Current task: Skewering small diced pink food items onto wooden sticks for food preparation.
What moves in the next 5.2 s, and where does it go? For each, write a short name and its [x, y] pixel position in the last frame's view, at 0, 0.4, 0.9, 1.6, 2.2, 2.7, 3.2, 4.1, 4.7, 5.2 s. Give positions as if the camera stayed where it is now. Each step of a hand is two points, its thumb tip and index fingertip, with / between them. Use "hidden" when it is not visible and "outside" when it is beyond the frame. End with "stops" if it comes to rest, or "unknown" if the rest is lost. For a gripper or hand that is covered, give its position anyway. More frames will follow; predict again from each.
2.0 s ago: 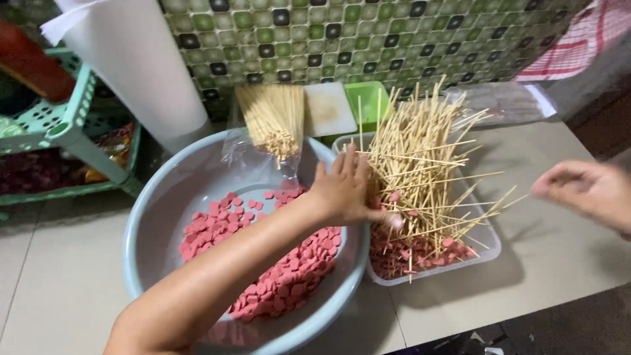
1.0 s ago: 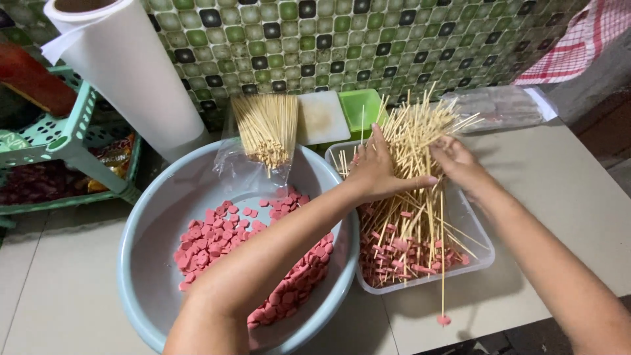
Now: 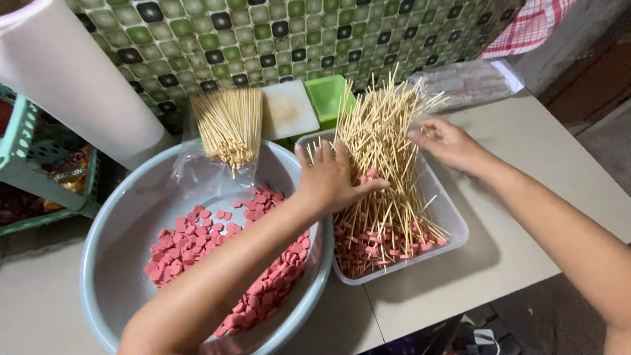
pile of wooden skewers with pink pieces: [385, 173] [358, 171] stops
wooden skewer: hidden hidden hidden [272, 209] [280, 275] [276, 283] [279, 283] [280, 298] [279, 292] [310, 273]
small pink food piece: hidden hidden hidden hidden [184, 259] [210, 277] [217, 275] [242, 294] [240, 290] [264, 289]
left hand: [391, 180]/[341, 142] [347, 198]/[323, 144] [258, 257]/[267, 237] [234, 236]/[242, 232] [190, 276]/[190, 243] [205, 283]/[211, 256] [222, 293]/[215, 266] [238, 305]/[237, 284] [229, 302]/[232, 276] [229, 303]/[215, 253]
right hand: [412, 130]/[421, 123] [436, 119]/[439, 114] [356, 208]/[312, 190] [299, 218]/[278, 200] [329, 295]/[294, 267] [326, 302]/[294, 276] [326, 303]/[292, 276] [325, 309]/[292, 292] [326, 303]/[295, 285] [368, 270]/[338, 260]

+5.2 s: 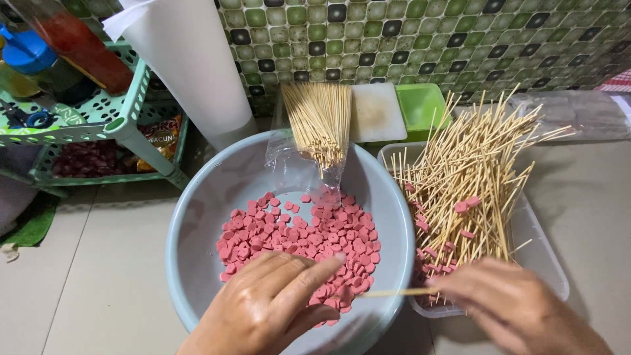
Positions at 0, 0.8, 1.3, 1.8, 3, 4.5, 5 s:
wooden skewer: [404, 292] [483, 212] [482, 205] stops
wooden skewer: hidden hidden hidden hidden [326, 161] [461, 284] [463, 285]
small pink food piece: [345, 295] [413, 200] hidden hidden hidden hidden hidden
left hand: [338, 309]/[333, 255] [325, 307]/[325, 254] [321, 187]/[307, 190] [319, 155]/[315, 159] [325, 158]/[314, 174] [316, 269]/[303, 233] [301, 261]/[300, 261]
right hand: [465, 303]/[435, 285] [502, 226]/[498, 193] [517, 241]/[515, 201] [515, 248]/[514, 207] [507, 250]/[507, 208] [470, 291]/[444, 266] [474, 296]/[448, 272]

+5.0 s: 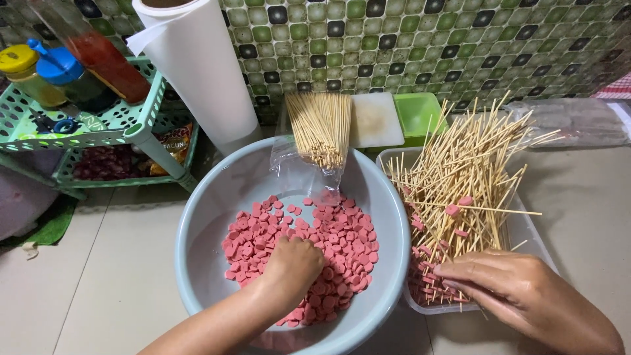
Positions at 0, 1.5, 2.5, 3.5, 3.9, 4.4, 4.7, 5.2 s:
wooden skewer: [459, 286] [365, 285] [377, 303] [475, 203] [497, 193] [487, 220] stops
small pink food piece: hidden [303, 265] [331, 291] [403, 174] [437, 165] [413, 194] stops
left hand: [304, 264]/[303, 263] [300, 276]/[305, 256] [322, 309]/[329, 287] [318, 313]/[316, 257] [320, 318]/[320, 269] [321, 314]/[328, 272] [311, 277]/[306, 260] [314, 163]/[309, 166]
right hand: [470, 297]/[444, 273] [442, 327]/[407, 290] [446, 331]/[411, 306] [547, 238]/[538, 221] [553, 219]/[547, 212] [539, 231]/[544, 210] [571, 219]/[580, 199] [457, 242]/[453, 215]

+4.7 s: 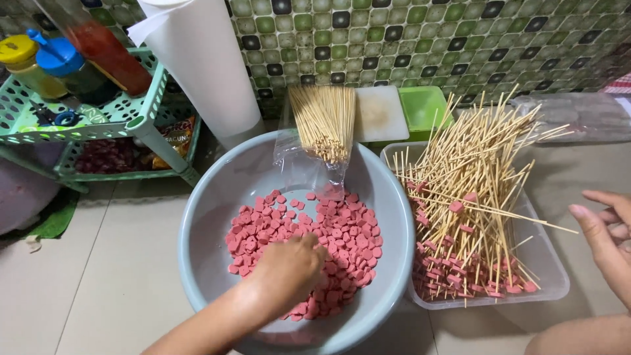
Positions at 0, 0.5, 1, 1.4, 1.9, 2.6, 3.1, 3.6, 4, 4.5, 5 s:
wooden skewer: hidden hidden [329, 146] [364, 204] [364, 217] [348, 238] [356, 225] [353, 230] stops
left hand: [317, 273]/[312, 255] [320, 158]/[316, 161] [322, 161]/[322, 154] [408, 265]/[404, 257] [391, 347]/[378, 334] [318, 261]/[308, 245] [325, 246]/[327, 222] [322, 237]/[323, 234] [317, 234]/[321, 228] [310, 202]/[320, 203] [314, 207]/[319, 210]
right hand: [580, 215]/[589, 196] [466, 237]/[461, 211] [469, 233]/[465, 209] [440, 247]/[412, 209] [383, 267]/[358, 225] [367, 274]/[345, 232] [386, 257]/[347, 218] [384, 262]/[362, 221] [381, 259]/[363, 219] stops

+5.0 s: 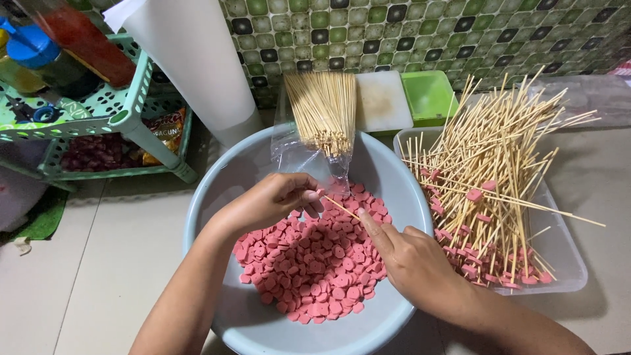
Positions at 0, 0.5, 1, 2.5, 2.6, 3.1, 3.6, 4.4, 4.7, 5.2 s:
wooden skewer: [355, 216] [352, 218] [349, 217] [513, 177] [512, 177] hidden hidden [501, 193] stops
wooden skewer: hidden hidden hidden hidden hidden [322, 133] [328, 152] [389, 234] [388, 244] [387, 246]
small pink food piece: [320, 193] [323, 200] [323, 201] [422, 173] [422, 173] hidden hidden hidden hidden hidden
left hand: [317, 198]/[322, 200] [317, 207]/[320, 205] [320, 218]/[333, 192] [300, 165]/[310, 150] [304, 161]/[308, 149] [313, 161]/[321, 141] [329, 154]/[331, 149] [366, 275]/[369, 268] [301, 222]/[304, 216] [295, 194]/[288, 192]
right hand: [389, 247]/[366, 207] [389, 252]/[364, 209] [388, 251]/[364, 209] [510, 185]/[498, 166] [511, 186]/[495, 163] [498, 174]/[500, 154] [486, 181]/[488, 160] [399, 268]/[379, 251] [395, 269]/[377, 254] [394, 271]/[378, 252]

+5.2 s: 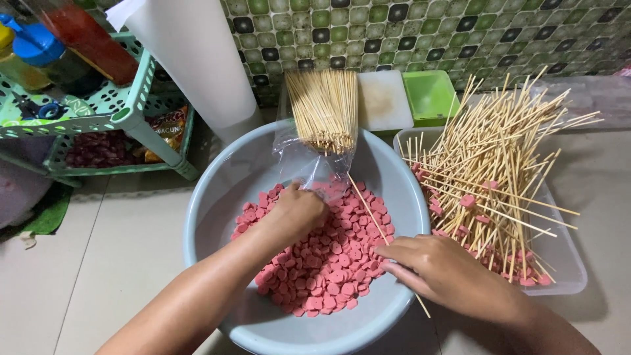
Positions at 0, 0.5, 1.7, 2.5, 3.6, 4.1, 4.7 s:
wooden skewer: [387, 244] [386, 223] [388, 225] [389, 231] [497, 175] hidden hidden
small pink food piece: hidden [341, 190] [340, 189] [342, 198] [433, 150] [416, 157] [416, 157]
left hand: [296, 191]/[290, 189] [341, 195]/[350, 185] [337, 200]/[339, 190] [330, 201]/[343, 190] [322, 175]/[331, 158] [311, 160]/[324, 141] [321, 153]/[322, 149]
right hand: [394, 268]/[378, 250] [413, 262]/[393, 211] [420, 262]/[398, 222] [427, 271]/[402, 229] [525, 181]/[509, 167] [492, 188]/[489, 166] [469, 198]/[463, 178]

